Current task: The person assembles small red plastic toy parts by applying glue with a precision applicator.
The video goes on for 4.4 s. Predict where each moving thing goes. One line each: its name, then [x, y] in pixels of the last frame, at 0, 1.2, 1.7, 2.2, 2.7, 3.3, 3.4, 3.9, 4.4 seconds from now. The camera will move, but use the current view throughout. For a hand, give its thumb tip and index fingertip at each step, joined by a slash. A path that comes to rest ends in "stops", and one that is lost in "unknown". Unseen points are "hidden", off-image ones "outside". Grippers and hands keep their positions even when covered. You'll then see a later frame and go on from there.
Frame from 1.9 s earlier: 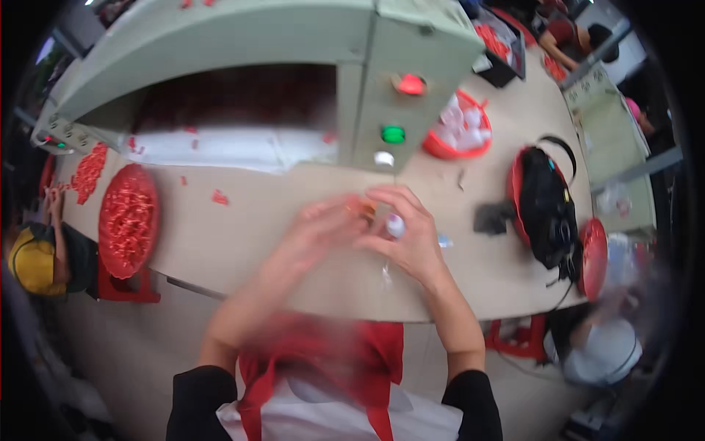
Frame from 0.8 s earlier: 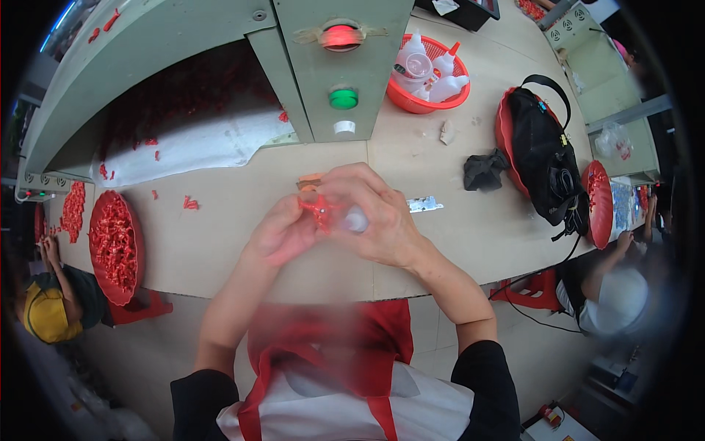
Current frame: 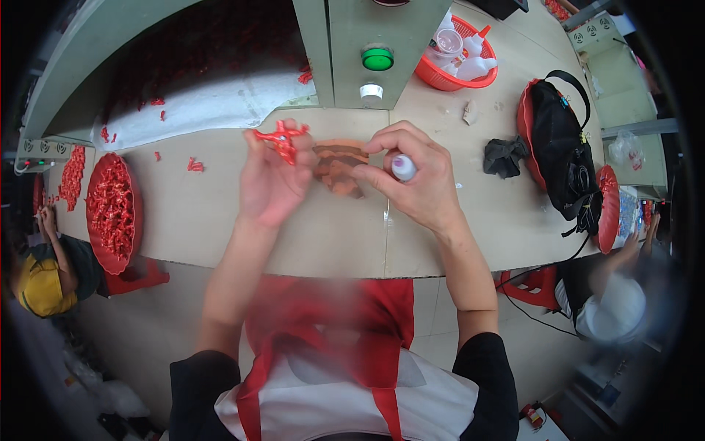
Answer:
white glue bottle with purple needle tip: [403, 168] [332, 173] [314, 170] [351, 176] [408, 149] [412, 152] [407, 149] [406, 156] [410, 158]
red plastic toy figure: [282, 138] hidden hidden hidden [301, 171] [297, 176] [294, 172] [155, 205] hidden
orange and brown striped cloth: [339, 166] [339, 166] [339, 166] [339, 166] [339, 166] [378, 184] [373, 181] [376, 191] [381, 188]
left hand: [244, 133]/[290, 121] [306, 155]/[324, 148] [297, 161]/[314, 149] [321, 193]/[332, 191] [263, 155]/[305, 155] [244, 158]/[301, 157] [241, 158]/[297, 154] [162, 210]/[148, 201] [101, 225]/[99, 230]
right hand: [360, 173]/[369, 146] [332, 176]/[342, 160] [319, 186]/[326, 161] [351, 186]/[354, 171] [380, 155]/[387, 142] [385, 154]/[388, 147] [378, 152]/[382, 145] [374, 158]/[379, 153] [379, 157]/[382, 152]

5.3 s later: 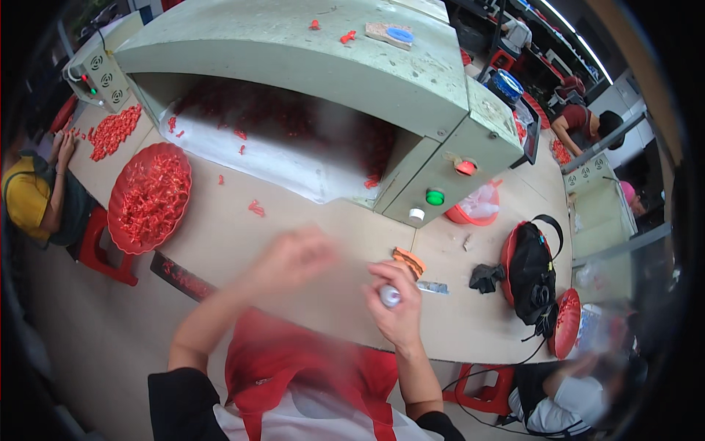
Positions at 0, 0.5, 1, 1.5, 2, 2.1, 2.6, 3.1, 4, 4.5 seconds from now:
white glue bottle with purple needle tip: [390, 295] [398, 296] [400, 341] [403, 317] [421, 334] [421, 340] [390, 352] [393, 347] [400, 346] [376, 270]
red plastic toy figure: hidden [327, 263] [346, 262] [365, 267] [371, 265] [366, 267] [352, 280] [353, 276] [356, 279] [301, 244]
left hand: [325, 263]/[333, 251] [318, 254]/[330, 245] [338, 265]/[346, 237] [355, 267]/[364, 251] [362, 270]/[369, 251] [356, 271]/[365, 250] [343, 283]/[353, 264] [343, 280]/[353, 260] [347, 282]/[358, 264] [294, 249]/[299, 227]
right hand: [372, 283]/[373, 273] [377, 295]/[398, 265] [382, 340]/[403, 317] [393, 312]/[410, 295] [407, 328]/[425, 311] [403, 332]/[424, 318] [376, 342]/[392, 327] [379, 338]/[391, 321] [379, 336]/[392, 321] [366, 276]/[369, 263]

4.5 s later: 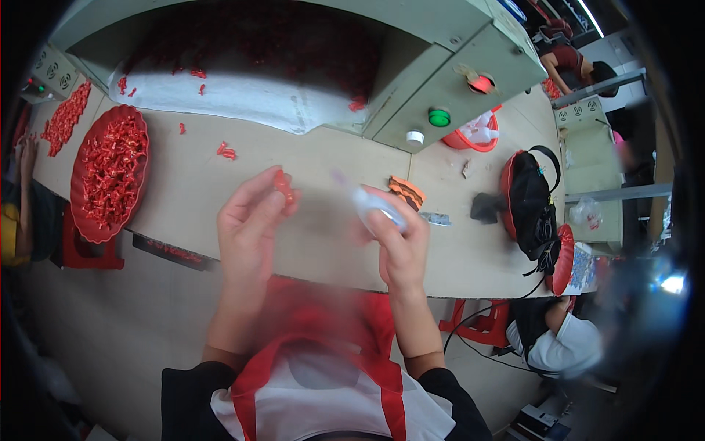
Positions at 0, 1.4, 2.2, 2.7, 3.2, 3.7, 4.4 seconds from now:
white glue bottle with purple needle tip: [377, 209] hidden [331, 76] [330, 76] [379, 206] [417, 256] [386, 281]
red plastic toy figure: [284, 190] [256, 193] [245, 188] [254, 197] [303, 207] [349, 232] [350, 228]
small red plastic toy limb: hidden hidden hidden hidden [335, 206] [369, 248] [366, 239]
left hand: [277, 197]/[280, 169] [247, 198]/[253, 175] [237, 195]/[240, 171] [248, 204]/[249, 182] [291, 213]/[300, 188] [342, 241]/[347, 218] [343, 239]/[347, 214]
right hand: [367, 218]/[367, 201] [347, 107]/[347, 103] [321, 91]/[330, 81] [320, 80]/[327, 66] [346, 207]/[337, 197] [381, 257]/[379, 246] [377, 257]/[377, 240]

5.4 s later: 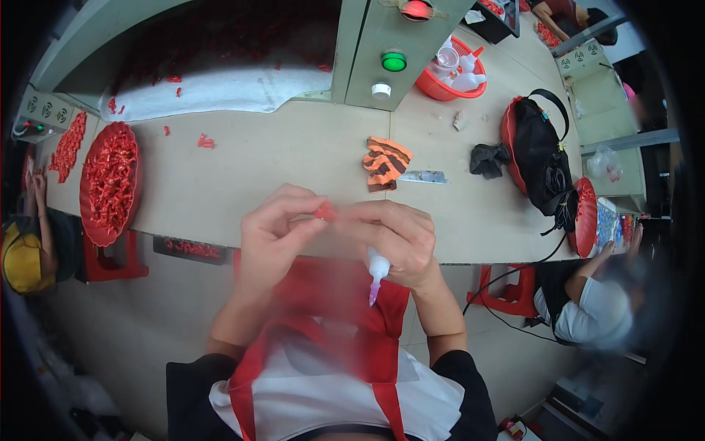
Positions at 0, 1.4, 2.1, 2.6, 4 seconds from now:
white glue bottle with purple needle tip: [379, 265] [382, 205] [381, 204] [375, 205] [373, 262]
red plastic toy figure: [325, 212] [310, 212] [307, 207] [303, 205] [315, 256]
small red plastic toy limb: [335, 216] [321, 207] hidden hidden hidden
left hand: [318, 224]/[323, 203] [294, 214]/[316, 195] [315, 218]/[302, 195] [314, 218]/[299, 192] [310, 253]/[314, 245]
right hand: [353, 235]/[348, 226] [353, 213]/[360, 185] [357, 214]/[368, 196] [353, 213]/[362, 196] [334, 255]/[334, 244]

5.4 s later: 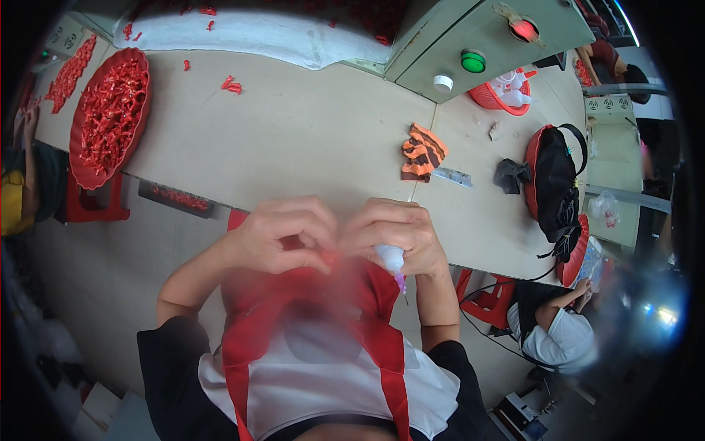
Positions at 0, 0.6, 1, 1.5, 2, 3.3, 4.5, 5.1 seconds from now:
white glue bottle with purple needle tip: [390, 257] [393, 228] [395, 224] [392, 218] [392, 216] [383, 255] [386, 221] [391, 204]
red plastic toy figure: [328, 258] [335, 242] [337, 244] [336, 238] [335, 237] [333, 236] [324, 235] [325, 221]
left hand: [327, 261]/[328, 248] [335, 250]/[348, 227] [336, 252]/[347, 232] [341, 254]/[347, 228] [340, 250]/[347, 225] [334, 243]/[333, 226] [331, 250]/[330, 216] [328, 234]/[328, 204]
right hand: [352, 250]/[353, 243] [356, 231]/[365, 225] [354, 230]/[370, 222] [352, 224]/[362, 215] [352, 223]/[357, 213] [359, 235]/[350, 223] [346, 224]/[352, 207] [357, 211]/[366, 187]

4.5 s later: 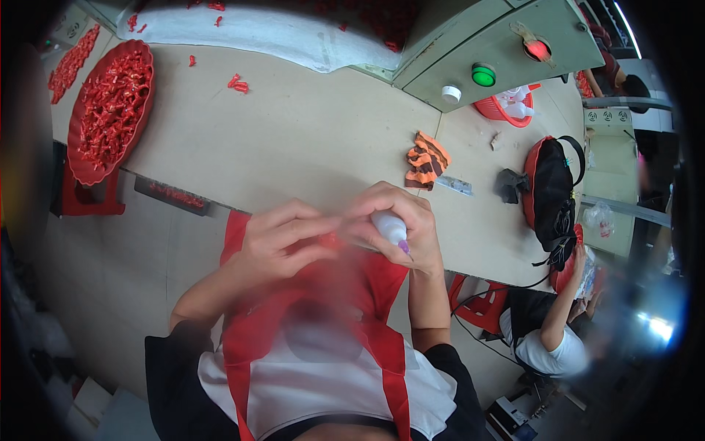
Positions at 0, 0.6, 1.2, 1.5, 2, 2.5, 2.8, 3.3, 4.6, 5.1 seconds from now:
white glue bottle with purple needle tip: [390, 227] [393, 210] [412, 201] [419, 210] [390, 263] [387, 256] [386, 258] [382, 252] [401, 199] [400, 222]
red plastic toy figure: [328, 239] [329, 226] [301, 188] [293, 186] [319, 185] [319, 184] [319, 185] [314, 184] [323, 179] [341, 188]
left hand: [333, 254]/[334, 220] [331, 237]/[333, 209] [284, 188]/[314, 172] [279, 184]/[305, 169] [323, 204]/[318, 171] [322, 204]/[317, 170] [321, 206]/[318, 173] [316, 203]/[316, 171] [323, 196]/[324, 164] [336, 200]/[344, 172]
right hand: [350, 229]/[357, 212] [360, 215]/[370, 193] [399, 214]/[418, 186] [409, 220]/[423, 193] [376, 257]/[392, 232] [371, 250]/[383, 226] [370, 252]/[382, 227] [369, 244]/[379, 218] [358, 196]/[354, 188] [368, 208]/[372, 201]

